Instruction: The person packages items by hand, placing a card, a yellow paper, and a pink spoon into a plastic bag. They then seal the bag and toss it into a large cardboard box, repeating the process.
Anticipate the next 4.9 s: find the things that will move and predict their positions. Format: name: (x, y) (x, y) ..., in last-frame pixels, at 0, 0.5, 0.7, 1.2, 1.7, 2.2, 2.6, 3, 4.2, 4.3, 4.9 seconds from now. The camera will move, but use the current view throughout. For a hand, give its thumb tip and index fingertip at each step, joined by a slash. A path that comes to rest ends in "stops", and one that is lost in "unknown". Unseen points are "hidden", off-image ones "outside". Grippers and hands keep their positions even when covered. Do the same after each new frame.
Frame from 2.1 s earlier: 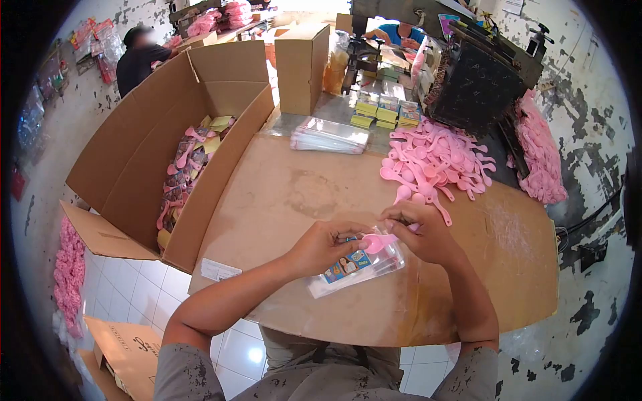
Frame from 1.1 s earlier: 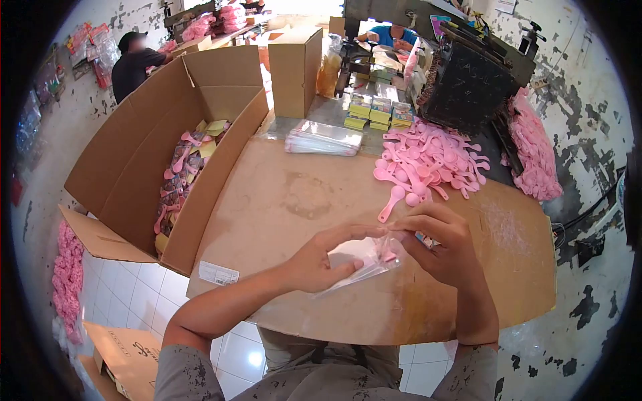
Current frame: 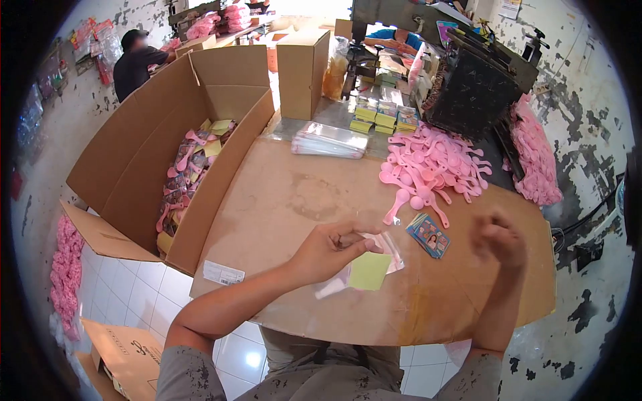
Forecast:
clear plastic bag: (370, 267) (373, 255) (377, 258) (375, 254) (378, 256) (376, 246) (322, 160) hidden hidden hidden hidden
blue picture card with yellow back: (369, 271) (373, 260) (377, 261) (375, 256) (378, 257) (376, 246) (320, 157) hidden hidden hidden hidden
pink plastic spoon: hidden (365, 281) (366, 281) (368, 281) (371, 280) (373, 270) (345, 186) hidden hidden hidden hidden
blue picture card with yellow back: (429, 237) (429, 237) (429, 237) (429, 237) (429, 237) (429, 237) (430, 236) (430, 236) (403, 228) (402, 230) (374, 251)
left hand: (373, 246)/(381, 230) (368, 235)/(373, 227) (370, 241)/(377, 238) (364, 236)/(368, 230) (364, 236)/(371, 228) (360, 229)/(367, 213) (310, 179)/(318, 169) (363, 243)/(360, 227) (362, 239)/(363, 224) (363, 240)/(366, 225) (368, 252)/(375, 233)
right hand: (485, 228)/(483, 231) (503, 227)/(504, 211) (412, 247)/(406, 230) (393, 238)/(389, 233) (397, 239)/(391, 234) (390, 250)/(383, 234) (415, 228)/(411, 212) (438, 232)/(443, 222) (412, 232)/(410, 214) (411, 234)/(409, 216) (388, 247)/(388, 236)

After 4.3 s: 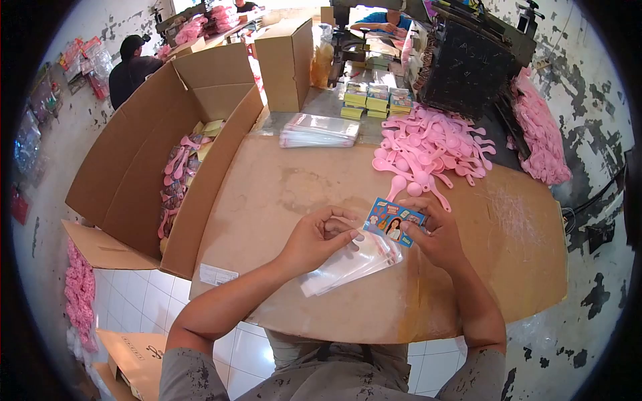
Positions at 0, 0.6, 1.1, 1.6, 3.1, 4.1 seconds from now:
clear plastic bag: (343, 261) (349, 261) (346, 257) (344, 264) (354, 263) (351, 279)
blue picture card with yellow back: (394, 222) (367, 246) (348, 256) (348, 260) (357, 264) (352, 281)
pink plastic spoon: (395, 188) (395, 188) (393, 194) (382, 213) (343, 286) (336, 301)
left hand: (353, 235)/(356, 219) (359, 248)/(366, 227) (357, 239)/(364, 222) (357, 240)/(364, 229) (354, 243)/(362, 221) (357, 257)/(364, 224)
right hand: (405, 226)/(401, 206) (382, 240)/(381, 228) (391, 216)/(377, 205) (396, 198)/(398, 176) (375, 222)/(376, 205) (369, 239)/(370, 226)

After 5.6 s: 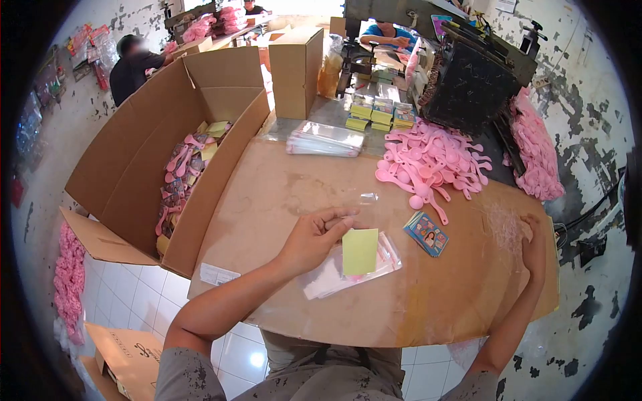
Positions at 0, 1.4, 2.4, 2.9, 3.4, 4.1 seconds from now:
clear plastic bag: (360, 246) (368, 250) (282, 140) hidden hidden hidden
blue picture card with yellow back: (360, 252) (368, 250) (277, 139) hidden hidden hidden
pink plastic spoon: (355, 277) (362, 275) (310, 145) hidden hidden hidden
clear plastic bag: (339, 274) (339, 274) (339, 274) (350, 262) (344, 250) (348, 264)
blue picture card with yellow back: (427, 235) (427, 235) (427, 235) (432, 226) (404, 227) (404, 218)
left hand: (352, 226)/(358, 213) (350, 226)/(358, 222) (282, 159)/(290, 160) (353, 247)/(350, 236) (356, 234)/(357, 215) (363, 249)/(365, 225)
right hand: (525, 234)/(525, 222) (387, 231)/(379, 224) (425, 212)/(426, 195) (438, 229)/(440, 219) (407, 241)/(404, 221) (411, 231)/(407, 215)

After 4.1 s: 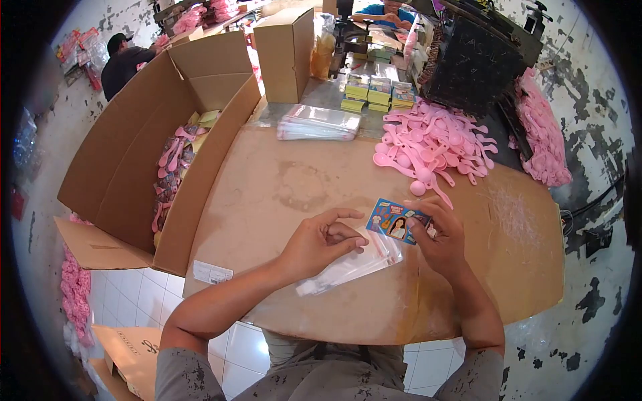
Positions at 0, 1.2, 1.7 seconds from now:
blue picture card with yellow back: (398, 222) (347, 256) (345, 252)
pink plastic spoon: (437, 188) (437, 188) (399, 217)
right hand: (411, 224)/(407, 205) (435, 193)/(436, 186) (423, 212)/(417, 208)

